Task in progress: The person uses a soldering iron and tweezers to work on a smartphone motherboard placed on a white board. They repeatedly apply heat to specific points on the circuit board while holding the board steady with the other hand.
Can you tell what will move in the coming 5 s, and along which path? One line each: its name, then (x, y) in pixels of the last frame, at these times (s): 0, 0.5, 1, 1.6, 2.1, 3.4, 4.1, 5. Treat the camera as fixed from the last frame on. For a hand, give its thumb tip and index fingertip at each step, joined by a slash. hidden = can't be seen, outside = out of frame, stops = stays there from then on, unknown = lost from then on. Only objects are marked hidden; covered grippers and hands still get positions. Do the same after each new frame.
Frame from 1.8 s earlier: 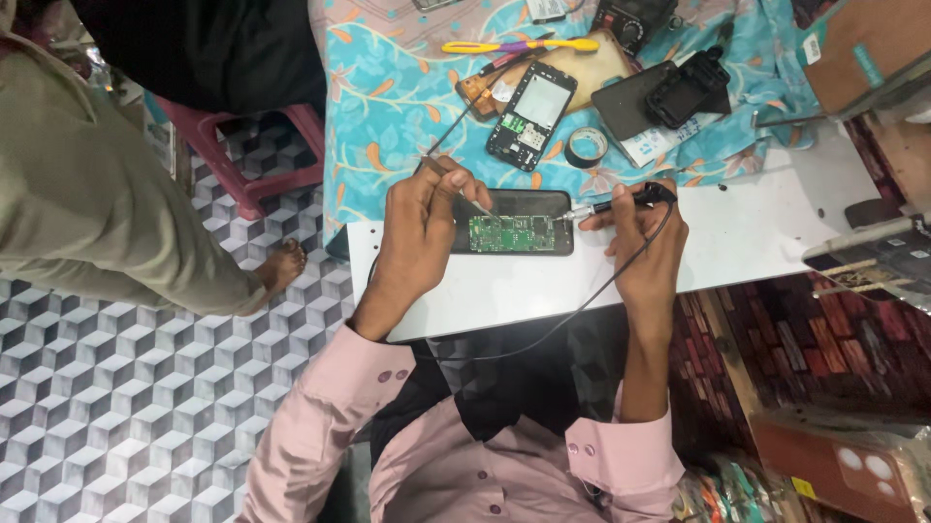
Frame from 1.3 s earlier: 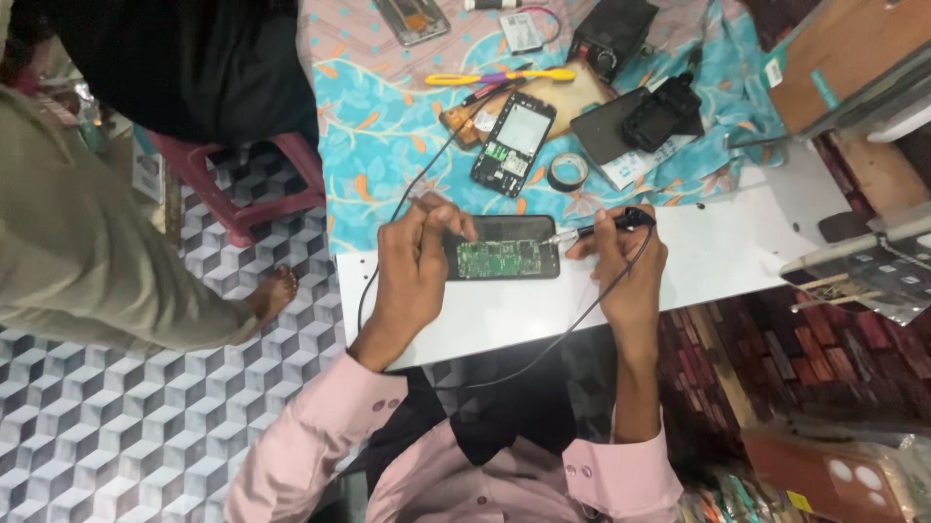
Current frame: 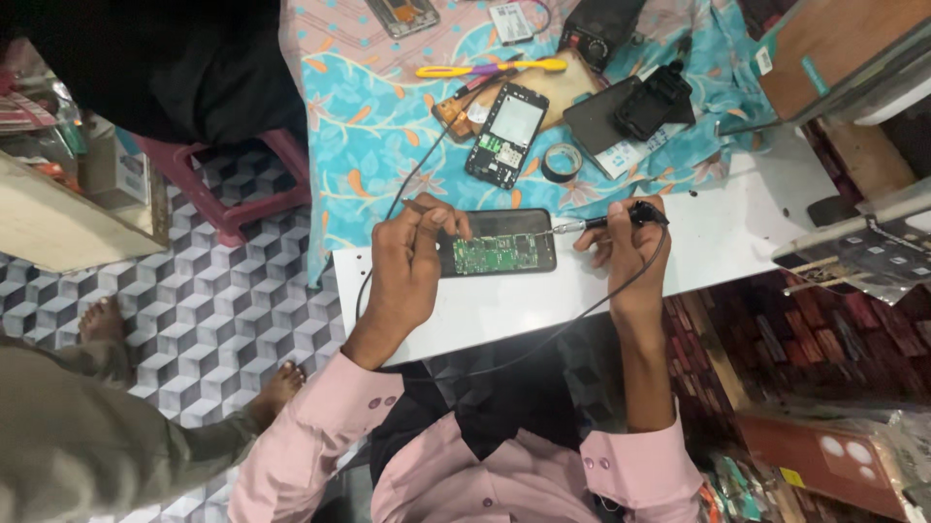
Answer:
right hand: (616, 203)/(610, 213) (605, 205)/(602, 216) (604, 207)/(601, 215) (597, 209)/(598, 220) (594, 212)/(596, 222) (612, 204)/(592, 227) (608, 205)/(598, 227) (611, 208)/(601, 230)

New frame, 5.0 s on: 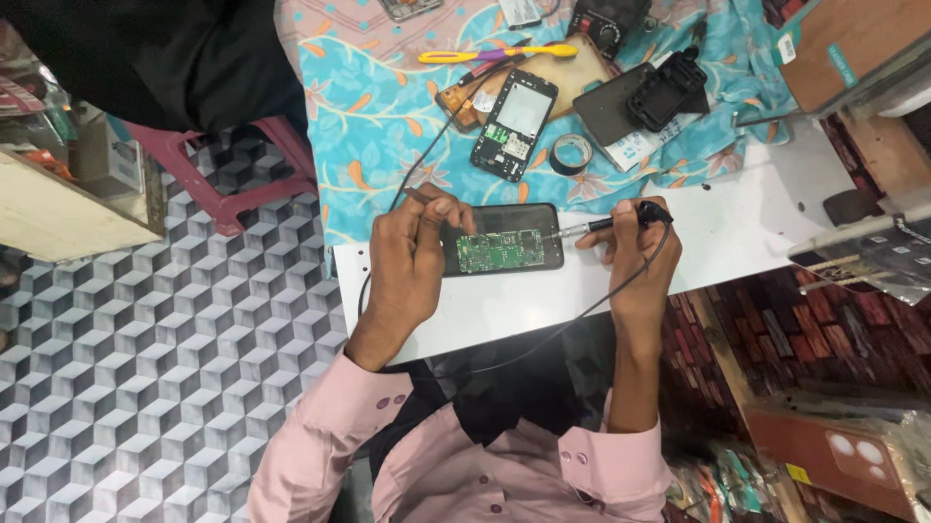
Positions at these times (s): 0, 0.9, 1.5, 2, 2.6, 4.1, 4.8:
black soldering iron: (605, 224) (610, 226) (599, 233) (602, 236) (610, 233) (619, 240) (606, 240)
right hand: (624, 199)/(612, 221) (628, 200)/(620, 216) (612, 208)/(607, 228) (617, 215)/(612, 233) (626, 212)/(622, 225) (641, 216)/(630, 233) (618, 214)/(617, 234)

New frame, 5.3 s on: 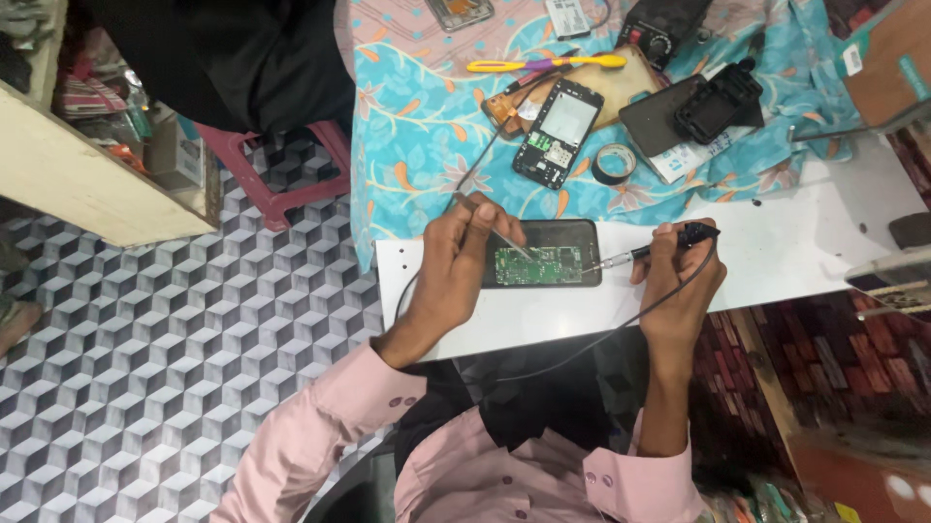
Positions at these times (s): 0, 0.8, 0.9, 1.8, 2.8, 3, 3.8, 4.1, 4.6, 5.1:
left hand: (489, 203)/(505, 233) (484, 200)/(500, 225) (487, 199)/(505, 221) (489, 201)/(510, 224) (497, 218)/(510, 240) stops

